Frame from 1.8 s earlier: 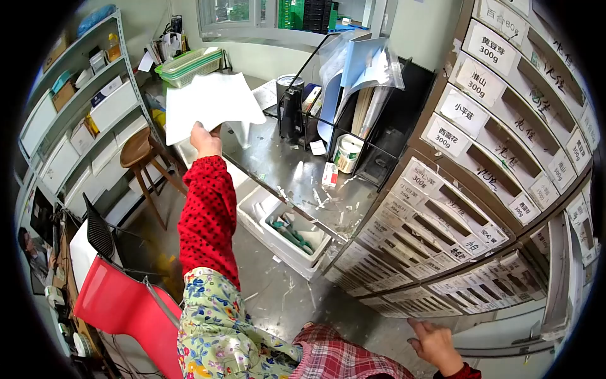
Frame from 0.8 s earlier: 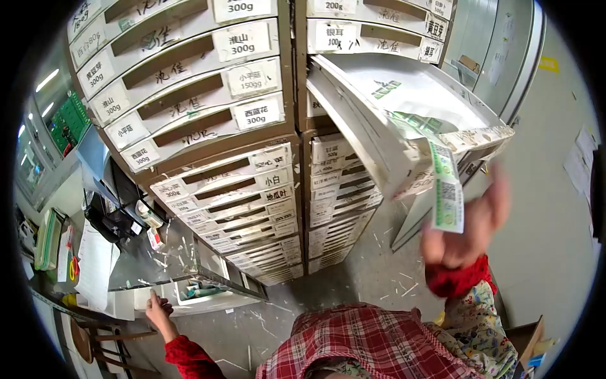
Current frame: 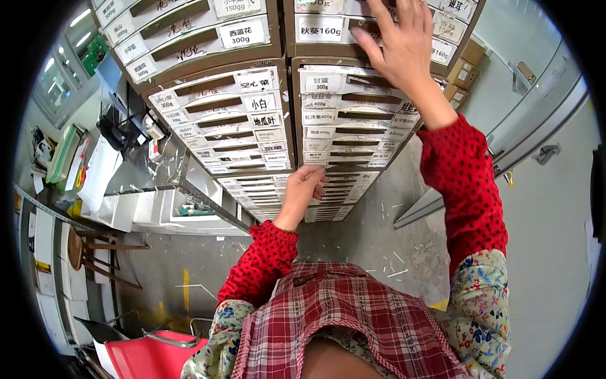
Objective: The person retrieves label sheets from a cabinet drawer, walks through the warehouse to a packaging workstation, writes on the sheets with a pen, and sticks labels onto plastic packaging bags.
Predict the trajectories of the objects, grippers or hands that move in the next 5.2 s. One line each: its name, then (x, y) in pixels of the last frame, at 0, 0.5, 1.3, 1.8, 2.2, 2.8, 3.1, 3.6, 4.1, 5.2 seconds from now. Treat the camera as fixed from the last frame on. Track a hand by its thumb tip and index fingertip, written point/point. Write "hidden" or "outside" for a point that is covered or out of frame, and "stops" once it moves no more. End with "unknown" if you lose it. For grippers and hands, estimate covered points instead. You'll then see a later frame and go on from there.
single green-printed label sheet: hidden hidden hidden hidden hidden (361, 183) (361, 182) (367, 179) (366, 174) (448, 221)
white drawer with loose label strips: (369, 9) (383, 11) stops
white drawer with full label sheets: (348, 156) (348, 156) (348, 156) (348, 156) (353, 156) (364, 206) (364, 206) (364, 206) (364, 206) (358, 192)
left hand: (319, 171)/(323, 174) (369, 144)/(357, 123) (340, 205)/(327, 190) (340, 176)/(326, 167) (346, 144)/(350, 143) (355, 246)/(360, 234) (355, 244)/(362, 238) (366, 251)/(372, 249) (365, 255)/(371, 252) (374, 247)/(372, 237)
right hand: (362, 29)/outside (409, 76)/(406, 46) (393, 87)/(399, 54) (392, 83)/(398, 53) (390, 82)/(398, 52) (375, 213)/(365, 186) (373, 217)/(368, 201) (375, 206)/(377, 202) (378, 204)/(378, 199) (518, 233)/(513, 236)

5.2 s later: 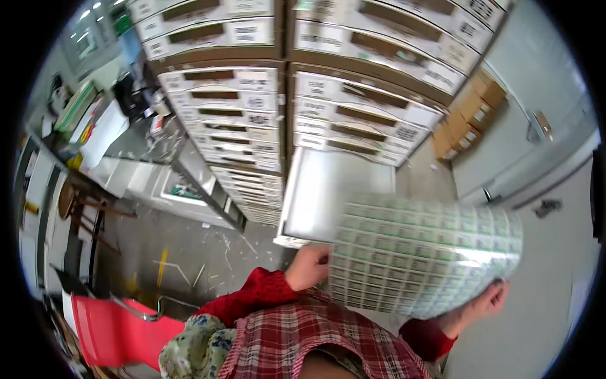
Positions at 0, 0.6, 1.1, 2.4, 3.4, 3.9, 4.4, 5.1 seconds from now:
stack of white-backed label sheets: (104, 135) (104, 135) (104, 135) (87, 137) (63, 130) (151, 74) (402, 255) (481, 223)
single green-printed label sheet: (421, 256) (389, 250) (206, 244) (137, 188) (139, 184) (179, 221) (319, 326) (434, 298)
white drawer with full label sheets: (331, 207) (321, 180) (241, 191) hidden hidden hidden hidden hidden
left hand: (339, 265)/(339, 255) (345, 212)/(341, 193) (200, 233)/(203, 213) (73, 162)/(76, 159) (83, 141)/(84, 139) (179, 144)/(183, 133) (366, 242)/(377, 222) (478, 203)/(486, 194)
right hand: (495, 283)/(489, 285) (461, 268)/(455, 269) (236, 242)/(235, 234) (147, 185)/(147, 180) (147, 192)/(153, 192) (186, 231)/(199, 233) (319, 341)/(322, 345) (432, 302)/(430, 307)

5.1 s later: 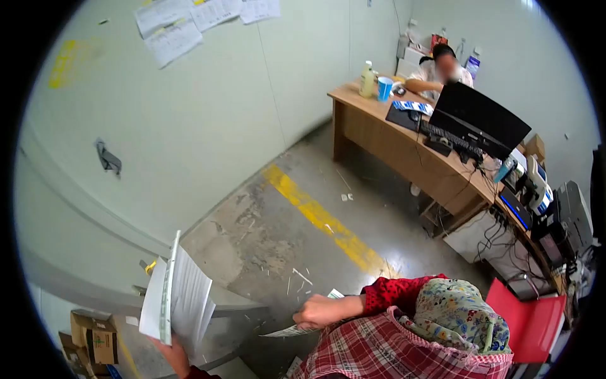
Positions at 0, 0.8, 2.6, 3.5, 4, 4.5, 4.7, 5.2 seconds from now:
stack of white-backed label sheets: (176, 298) (148, 313) hidden hidden hidden hidden hidden hidden
single green-printed label sheet: (295, 328) (202, 302) hidden hidden hidden hidden hidden hidden
left hand: (169, 332)/(153, 324) (125, 334)/(120, 336) unknown
right hand: (301, 328)/(304, 320) (208, 308)/(206, 303) (112, 324)/(111, 320) unknown

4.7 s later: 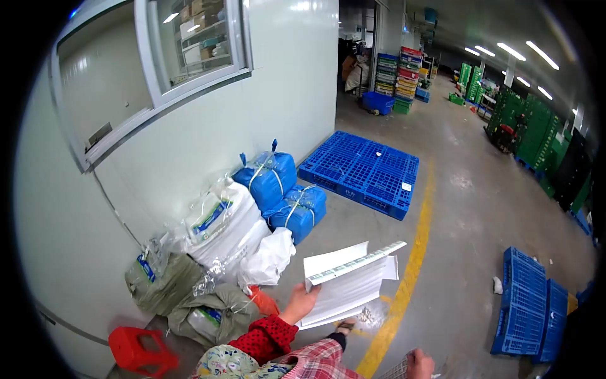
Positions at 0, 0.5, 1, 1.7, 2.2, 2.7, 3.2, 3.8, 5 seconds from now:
stack of white-backed label sheets: (348, 282) (445, 179) (455, 146) (471, 121) (456, 110) (461, 98) (455, 95) (454, 89) (443, 77)
single green-printed label sheet: (398, 370) (458, 272) (484, 187) (489, 167) (475, 120) (475, 119) (469, 105) (465, 102) (452, 85)
left hand: (319, 284)/(321, 279) (429, 180)/(429, 178) (447, 144)/(444, 143) (465, 118)/(463, 117) (453, 107)/(450, 106) (457, 96)/(455, 96) (453, 93)/(451, 93) (451, 87)/(450, 87) (441, 76)/(440, 76)
right hand: (407, 360)/(411, 358) (464, 280)/(465, 281) (482, 187)/(484, 189) (490, 168)/(491, 169) (475, 122)/(476, 123) (479, 119)/(480, 120) (470, 104)/(470, 105) (467, 102)/(468, 103) (451, 85)/(451, 85)

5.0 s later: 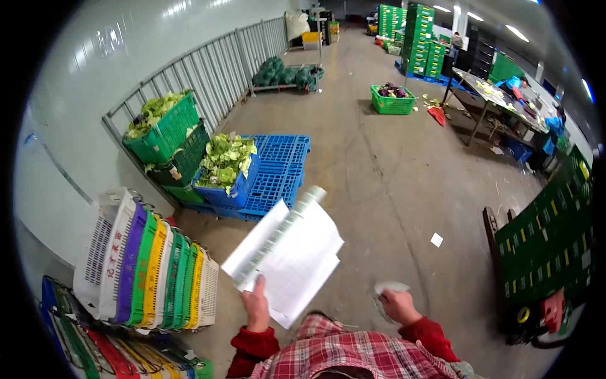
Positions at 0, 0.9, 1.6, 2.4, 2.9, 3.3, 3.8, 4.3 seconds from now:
stack of white-backed label sheets: (289, 256) (317, 85) (328, 54) (340, 46) (351, 37) (347, 35) (351, 29) (351, 28)
single green-printed label sheet: (388, 297) (346, 111) (346, 66) (352, 48) (365, 48) (358, 37) (362, 37) (361, 31)
left hand: (261, 279)/(256, 270) (306, 86)/(303, 86) (322, 54)/(322, 55) (335, 45)/(336, 46) (347, 37)/(347, 38) (344, 34)/(344, 35) (348, 28)/(348, 29) (348, 27)/(347, 28)
right hand: (380, 299)/(384, 298) (357, 110)/(358, 110) (356, 65)/(357, 65) (358, 46)/(358, 46) (367, 47)/(368, 47) (359, 37)/(360, 37) (366, 36)/(366, 36) (362, 31)/(362, 31)

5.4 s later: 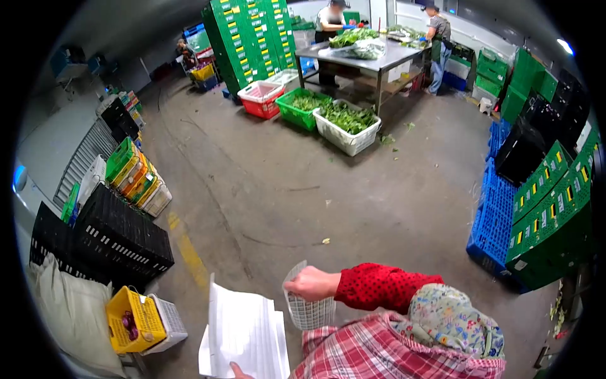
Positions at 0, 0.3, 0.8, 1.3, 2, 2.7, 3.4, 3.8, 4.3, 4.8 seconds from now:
stack of white-backed label sheets: (243, 334) (181, 230) (168, 155) (162, 126) (172, 97) (186, 74) (188, 66) (200, 56) (210, 51) (230, 41)
single green-printed label sheet: (310, 301) (241, 222) (204, 144) (193, 116) (191, 88) (201, 78) (201, 65) (210, 61) (217, 50) (234, 44)
left hand: (229, 363)/(240, 364) (161, 250)/(165, 255) (154, 163)/(155, 169) (152, 129)/(152, 133) (166, 99)/(164, 101) (181, 76)/(181, 77) (184, 67)/(184, 68) (195, 58)/(195, 58) (206, 52)/(206, 53) (226, 42)/(227, 42)
right hand: (297, 293)/(298, 288) (262, 215)/(265, 211) (212, 141)/(213, 138) (200, 111)/(201, 110) (192, 86)/(192, 86) (204, 75)/(205, 75) (205, 63)/(205, 62) (211, 60)/(212, 60) (219, 48)/(220, 48) (235, 42)/(235, 42)

